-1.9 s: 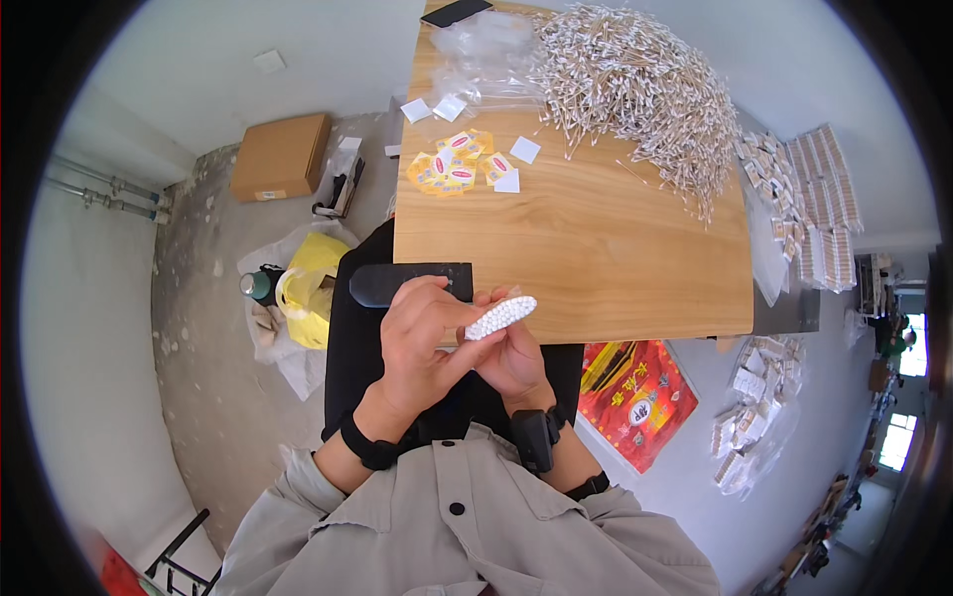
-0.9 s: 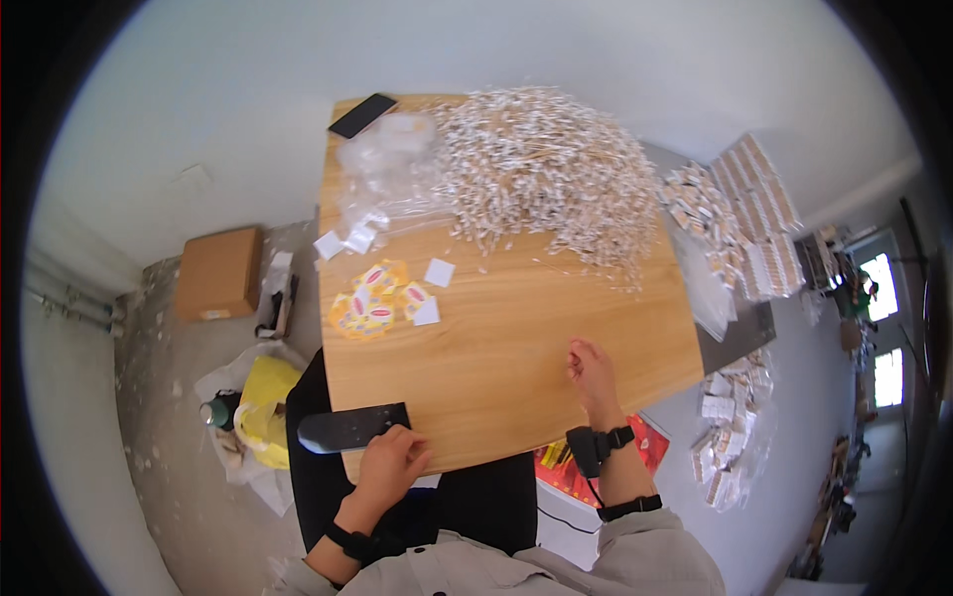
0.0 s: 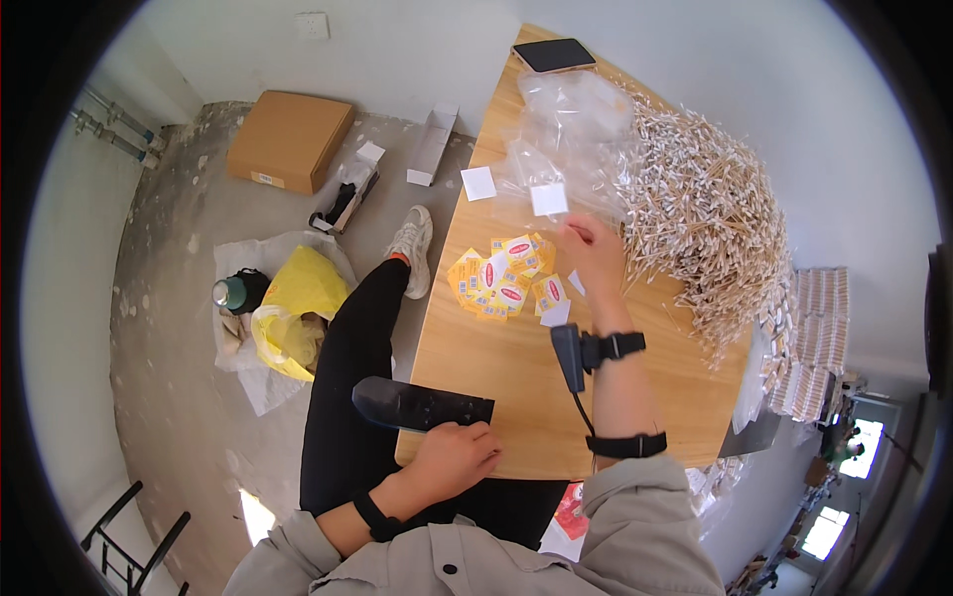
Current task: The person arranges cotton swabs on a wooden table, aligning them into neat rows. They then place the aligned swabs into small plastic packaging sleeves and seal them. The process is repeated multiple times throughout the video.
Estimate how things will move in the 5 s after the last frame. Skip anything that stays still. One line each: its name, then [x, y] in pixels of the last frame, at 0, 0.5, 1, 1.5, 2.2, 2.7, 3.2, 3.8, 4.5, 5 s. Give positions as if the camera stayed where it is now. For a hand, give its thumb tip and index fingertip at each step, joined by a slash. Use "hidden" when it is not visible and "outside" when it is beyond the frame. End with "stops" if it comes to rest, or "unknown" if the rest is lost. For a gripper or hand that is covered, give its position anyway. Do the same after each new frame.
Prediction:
small clear plastic sleeve: [548, 195] [483, 375] [475, 401] [472, 409] [448, 465] [443, 487] [428, 491] [419, 489] [337, 403] [358, 403]
yellow paper label with white back: [549, 200] [488, 383] [471, 407] [472, 415] [473, 466] [452, 478] [442, 482] [441, 484] [466, 457] [462, 457]
left hand: [498, 458]/[493, 453] [473, 426]/[453, 393] [466, 417]/[466, 410] [470, 426]/[461, 427] [451, 466]/[457, 407] [456, 509]/[454, 448] [446, 513]/[454, 461] [433, 505]/[438, 455] [352, 414]/[346, 367] [366, 419]/[371, 364]
right hand: [561, 225]/[565, 220] [516, 400]/[520, 391] [484, 433]/[489, 429] [488, 433]/[481, 425] [479, 453]/[476, 448] [461, 474]/[455, 474] [456, 486]/[448, 483] [460, 476]/[454, 473] [479, 447]/[473, 442] [476, 448]/[470, 442]

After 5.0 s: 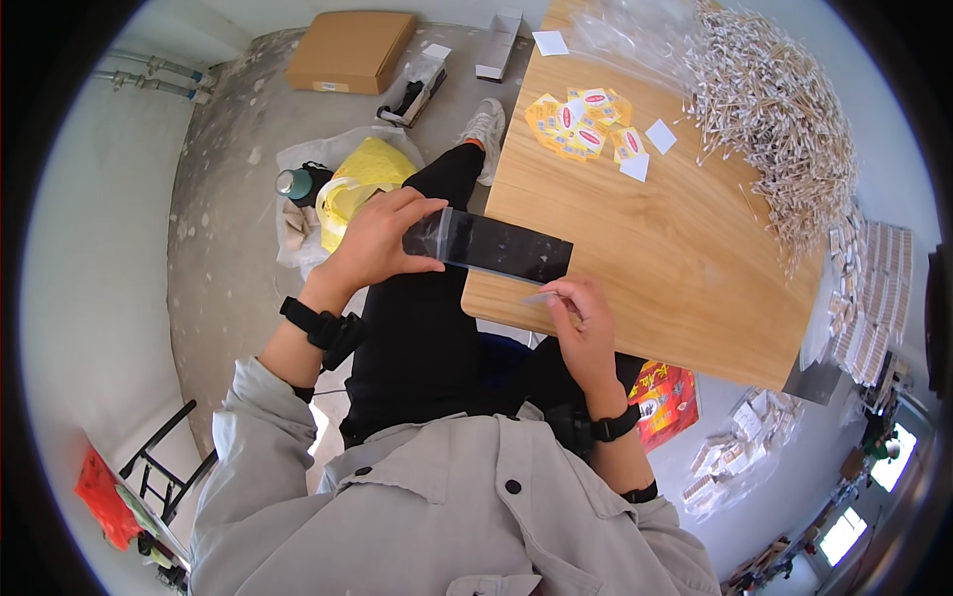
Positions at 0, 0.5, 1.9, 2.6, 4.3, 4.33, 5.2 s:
small clear plastic sleeve: [427, 234] [484, 246] [477, 238] stops
yellow paper label with white back: [538, 298] [540, 294] [611, 149] stops
small bunch of cotton swabs: hidden hidden [726, 158] [695, 195] [638, 256] [638, 256] [629, 265]
left hand: [434, 265]/[444, 203] [487, 281]/[500, 219] [642, 236]/[652, 174] [667, 240]/[691, 174] [626, 300]/[637, 210] [624, 301]/[638, 212] [617, 318]/[635, 237]
right hand: [552, 298]/[546, 289] [555, 296]/[549, 286] [720, 179]/[729, 176] [698, 233]/[703, 206] [647, 282]/[655, 274] [642, 282]/[650, 272] [649, 260]/[651, 253]

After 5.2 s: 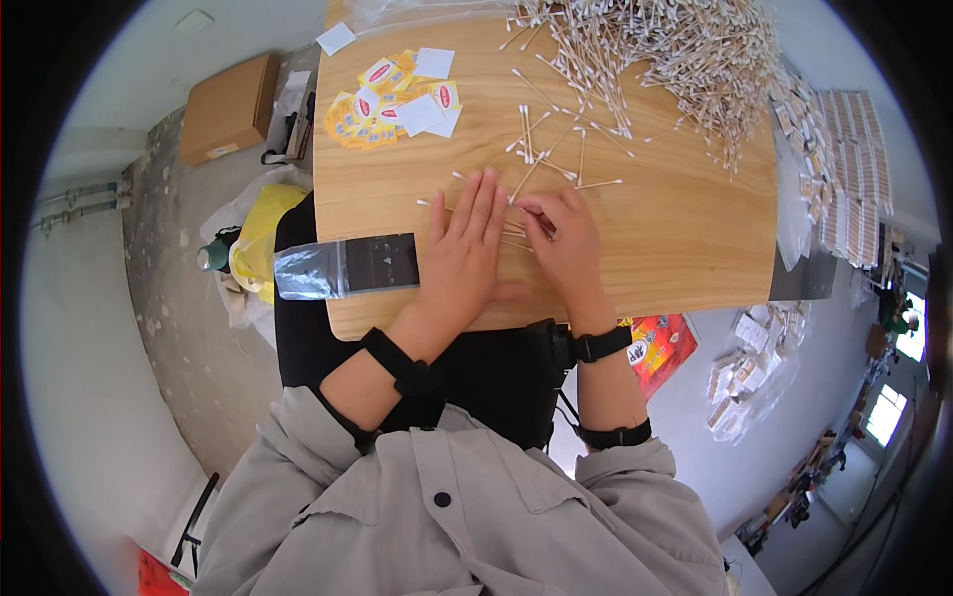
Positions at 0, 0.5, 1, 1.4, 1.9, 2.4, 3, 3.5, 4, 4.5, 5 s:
small bunch of cotton swabs: [503, 226] [512, 236] [517, 230] [518, 225] [510, 233] [503, 241] [516, 241] stops
left hand: [517, 287]/[497, 193] [516, 293]/[504, 203] [517, 274]/[506, 209] [487, 272]/[457, 191] unknown
right hand: [525, 212]/[523, 203] [538, 172]/[536, 164] [556, 202]/[549, 187] [551, 213]/[550, 204] [535, 254]/[542, 245] [534, 233]/[538, 227] [565, 226]/[570, 222] [547, 213]/[550, 205] [547, 190]/[553, 180] [554, 205]/[557, 198] [566, 211]/[568, 202]

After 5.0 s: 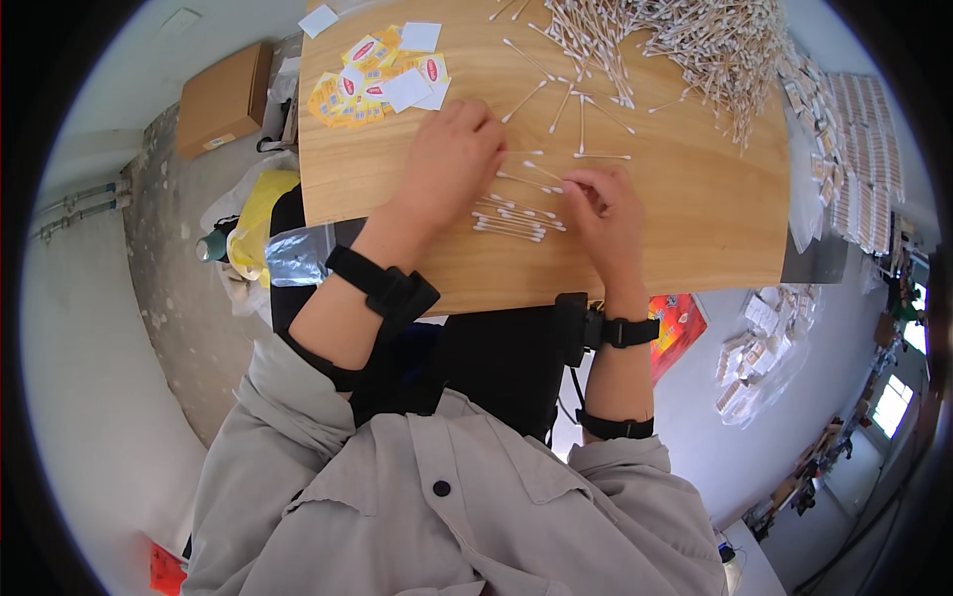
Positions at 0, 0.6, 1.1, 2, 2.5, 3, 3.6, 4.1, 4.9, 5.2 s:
small bunch of cotton swabs: [514, 218] [515, 214] [525, 208] [502, 208] [497, 215] [499, 215] [490, 217] [401, 237] stops
left hand: [494, 152]/[491, 143] [492, 184]/[496, 162] [514, 198]/[528, 154] [500, 251]/[488, 146] [492, 279]/[453, 178] [495, 273]/[436, 177] [507, 281]/[475, 187] [437, 290]/[379, 209] [445, 281]/[389, 207] [430, 271]/[381, 205]
right hand: [568, 185]/[569, 175] [547, 180]/[552, 169] [566, 169]/[571, 164] [591, 193]/[570, 159] [535, 208]/[565, 174] [547, 200]/[554, 169] [562, 187]/[543, 154] [426, 198]/[430, 172] [449, 187]/[447, 165] [443, 193]/[430, 168]

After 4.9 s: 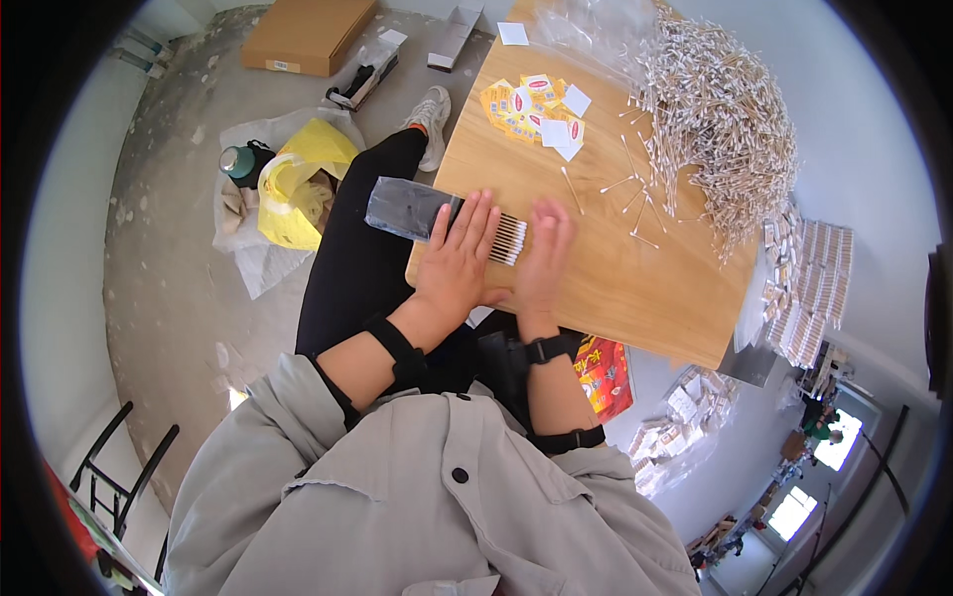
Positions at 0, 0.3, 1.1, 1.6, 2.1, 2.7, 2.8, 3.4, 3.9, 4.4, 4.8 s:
small bunch of cotton swabs: [499, 237] [494, 236] [488, 233] [480, 231] [480, 229] [478, 228] [477, 229] [458, 223] [449, 222] stops
left hand: [502, 287]/[492, 209] [493, 274]/[488, 205] [496, 275]/[488, 205] [472, 260]/[483, 203] [472, 277]/[477, 217] [435, 231]/[422, 219] [437, 229]/[424, 220] [442, 224]/[429, 223] [409, 186]/[397, 181] [417, 189]/[415, 194] [418, 189]/[418, 196]
right hand: [557, 218]/[552, 201] [551, 220]/[537, 197] [516, 207]/[533, 181] [509, 206]/[524, 180] [513, 205]/[527, 179] [514, 205]/[525, 178] [513, 204]/[524, 178] [491, 198]/[501, 171] [486, 193]/[497, 166] [509, 206]/[524, 183] [498, 206]/[505, 187]

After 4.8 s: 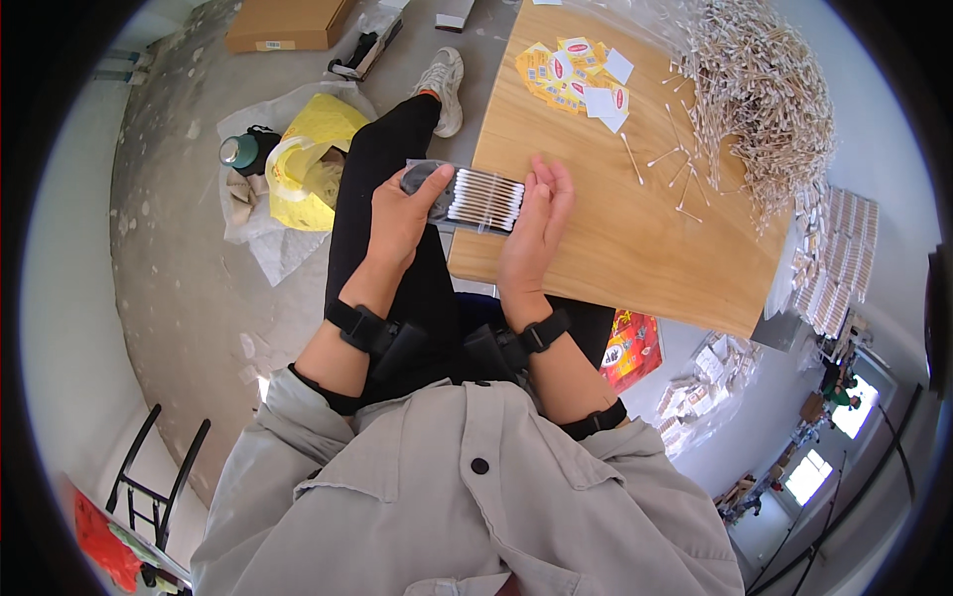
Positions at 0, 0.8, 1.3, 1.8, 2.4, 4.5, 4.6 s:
yellow paper label with white back: [599, 103] [600, 105] [624, 124] [592, 193] [568, 190] [485, 203] [484, 203]
left hand: [449, 168]/[449, 174] [414, 159]/[427, 170] [419, 163]/[428, 170] [419, 163]/[427, 168] [422, 164]/[429, 168] [437, 160]/[441, 174] [436, 161]/[440, 174]
right hand: [542, 185]/[547, 161] [587, 110]/[610, 93] [630, 129]/[629, 122] [599, 185]/[593, 157] [578, 185]/[585, 174] [543, 182]/[544, 157] [541, 183]/[542, 156]

